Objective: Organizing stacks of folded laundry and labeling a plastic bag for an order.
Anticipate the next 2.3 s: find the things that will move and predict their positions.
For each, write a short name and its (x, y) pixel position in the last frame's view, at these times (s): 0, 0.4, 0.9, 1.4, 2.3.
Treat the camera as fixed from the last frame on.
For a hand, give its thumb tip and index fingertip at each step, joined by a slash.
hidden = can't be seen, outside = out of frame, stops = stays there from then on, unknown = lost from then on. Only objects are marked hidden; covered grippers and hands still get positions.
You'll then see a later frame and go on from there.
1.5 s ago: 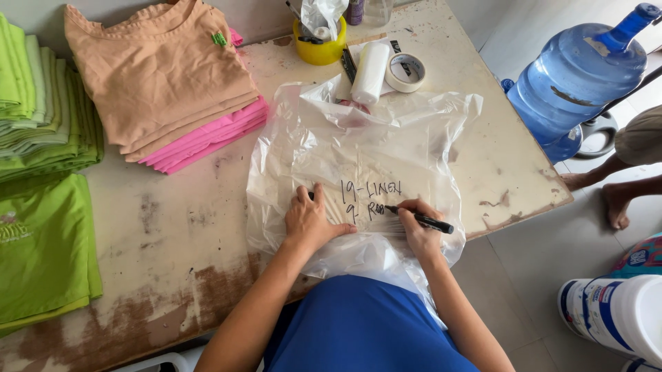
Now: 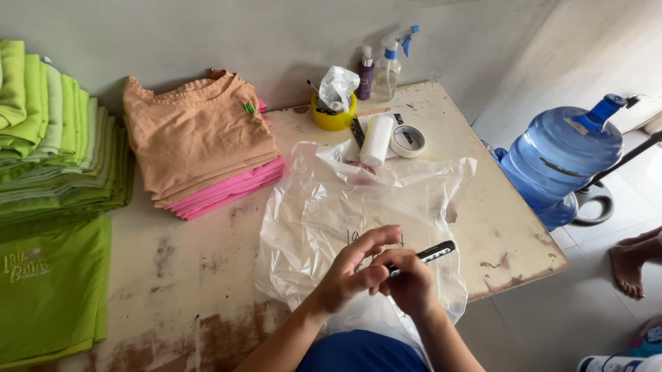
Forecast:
black permanent marker: (419, 258) (417, 245) (334, 137) stops
translucent plastic bag: (364, 227) (364, 227) (364, 227) (341, 244) (308, 251)
left hand: (386, 272)/(395, 230) (383, 259)/(392, 254) (318, 253)/(299, 230) (291, 268)/(264, 247) (275, 260)/(252, 247)
right hand: (401, 262)/(377, 271) (376, 256)/(375, 257) (370, 128)/(346, 145) (340, 267)/(347, 241) (297, 276)/(297, 256)

